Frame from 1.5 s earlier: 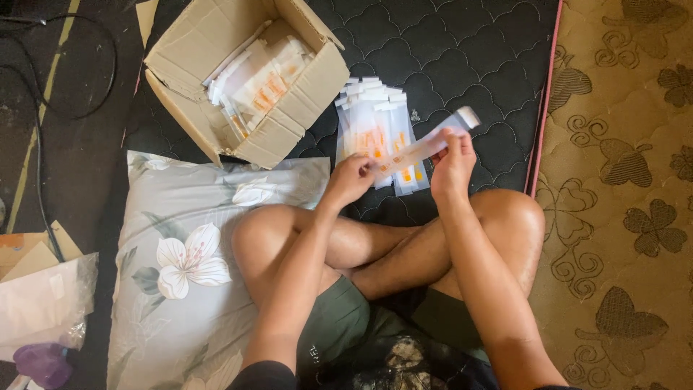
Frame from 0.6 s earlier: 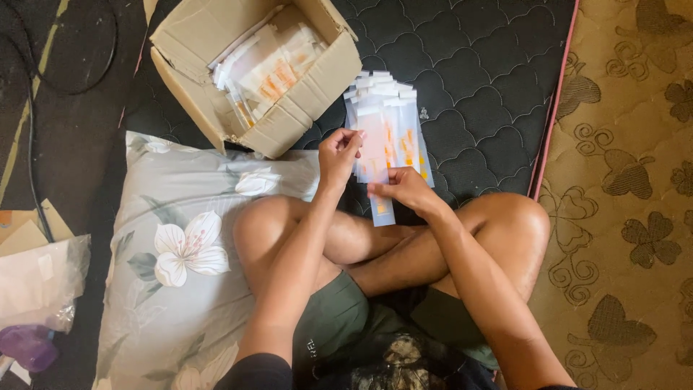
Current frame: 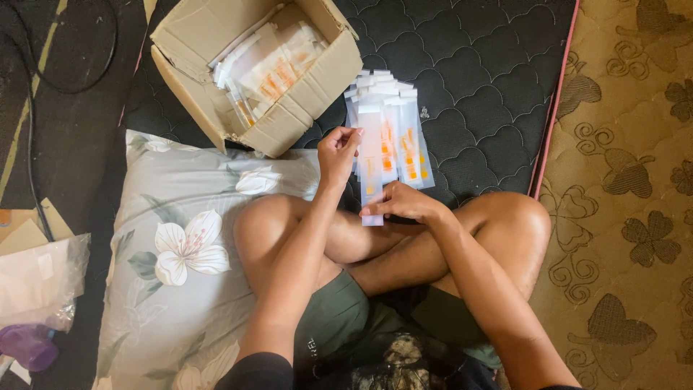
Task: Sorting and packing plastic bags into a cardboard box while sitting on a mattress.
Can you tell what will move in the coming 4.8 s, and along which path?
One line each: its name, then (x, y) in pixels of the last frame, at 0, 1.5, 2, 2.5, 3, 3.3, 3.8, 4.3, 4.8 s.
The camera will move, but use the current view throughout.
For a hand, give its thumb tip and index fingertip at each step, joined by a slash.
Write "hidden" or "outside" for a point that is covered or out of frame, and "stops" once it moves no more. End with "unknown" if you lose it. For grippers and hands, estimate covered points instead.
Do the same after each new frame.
long clear plastic bag with orange print: (371, 165) (425, 143) (399, 139) (383, 130) (384, 128) (385, 127) (404, 138) (394, 176) (378, 174)
left hand: (361, 132)/(361, 133) (397, 166)/(389, 162) (363, 141)/(363, 144) (345, 133)/(343, 132) (346, 130)/(342, 129) (346, 130)/(343, 129) (365, 153)/(362, 145) (383, 156)/(385, 152) (364, 135)/(367, 136)
right hand: (363, 214)/(365, 212) (390, 155)/(391, 161) (418, 140)/(418, 143) (438, 134)/(439, 134) (441, 133)/(441, 132) (442, 133)/(443, 132) (440, 137)/(443, 136) (392, 152)/(392, 148) (377, 190)/(378, 187)

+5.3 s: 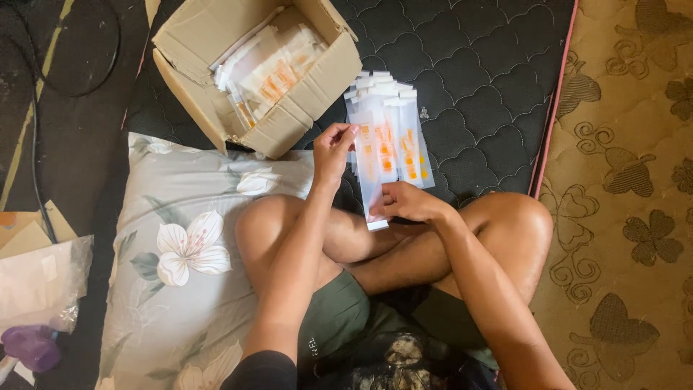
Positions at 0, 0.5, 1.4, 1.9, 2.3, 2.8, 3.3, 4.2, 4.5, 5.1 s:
long clear plastic bag with orange print: (369, 172) (369, 173) (389, 152) (396, 147) (386, 152) (373, 159) (369, 158) (373, 137) stops
left hand: (356, 127)/(358, 128) (358, 129)/(359, 129) (372, 157)/(368, 159) (380, 157)/(387, 149) (379, 148)/(382, 149) (365, 138)/(367, 134) (362, 135)/(363, 129) (368, 132)/(361, 124) (382, 122)/(378, 101) (389, 116)/(389, 104)
right hand: (374, 213)/(370, 207) (373, 216)/(368, 209) (409, 152)/(412, 149) (445, 132)/(406, 143) (415, 142)/(390, 155) (389, 175)/(380, 189) (378, 190)/(374, 201) (376, 175)/(376, 163) (381, 163)/(388, 152) (394, 150)/(399, 136)

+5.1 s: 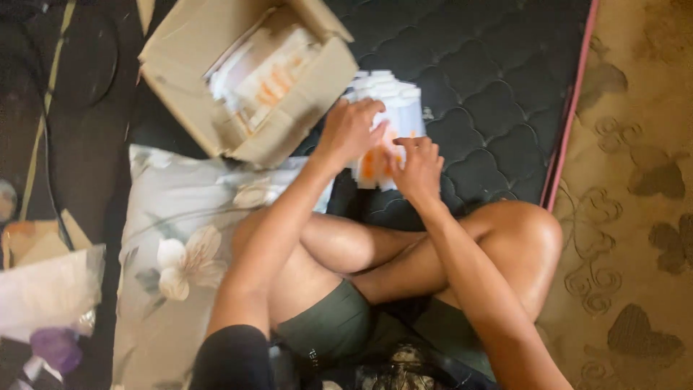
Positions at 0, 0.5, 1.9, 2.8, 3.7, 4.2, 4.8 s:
long clear plastic bag with orange print: hidden hidden (234, 76) (380, 167) (384, 160) (385, 160) (414, 168)
left hand: (385, 124)/(384, 112) (279, 131)/(256, 120) (231, 94)/(227, 83) (332, 155)/(333, 153) (336, 152)/(336, 155) (336, 152)/(336, 154) (379, 203)/(380, 201)
right hand: (392, 158)/(397, 144) (300, 139)/(298, 125) (239, 59)/(253, 71) (421, 180)/(423, 169) (444, 167)/(443, 159) (444, 169)/(443, 158) (445, 137)/(448, 130)

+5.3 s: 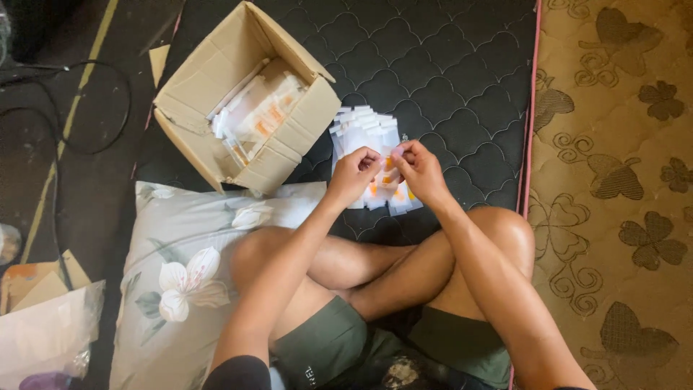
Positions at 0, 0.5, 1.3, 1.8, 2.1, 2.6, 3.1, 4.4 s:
long clear plastic bag with orange print: (388, 168) (366, 175) (362, 164) (362, 162) (335, 128) (402, 151) (381, 133) (375, 125)
left hand: (382, 163)/(381, 160) (358, 135)/(359, 134) (352, 126)/(350, 127) (351, 126)/(351, 125) (306, 113)/(304, 110) (377, 155)/(375, 155) (332, 140)/(334, 144) (324, 132)/(324, 132)
right hand: (393, 156)/(396, 150) (365, 193)/(366, 185) (365, 207)/(363, 205) (363, 206)/(361, 205) (369, 169)/(369, 169) (379, 158)/(377, 160) (395, 130)/(400, 131) (406, 121)/(409, 121)

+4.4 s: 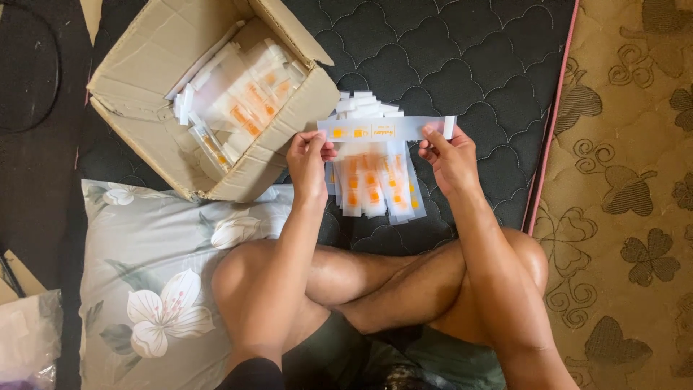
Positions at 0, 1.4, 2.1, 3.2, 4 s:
long clear plastic bag with orange print: (387, 130) (374, 175) (367, 163) (384, 155) (368, 160)
left hand: (322, 135)/(321, 134) (359, 141)/(361, 141) (351, 130)/(353, 131) (369, 172)/(370, 172) (354, 132)/(352, 141)
right hand: (424, 128)/(427, 126) (373, 188)/(377, 180) (376, 220)/(368, 213) (402, 146)/(405, 139) (399, 144)/(374, 167)

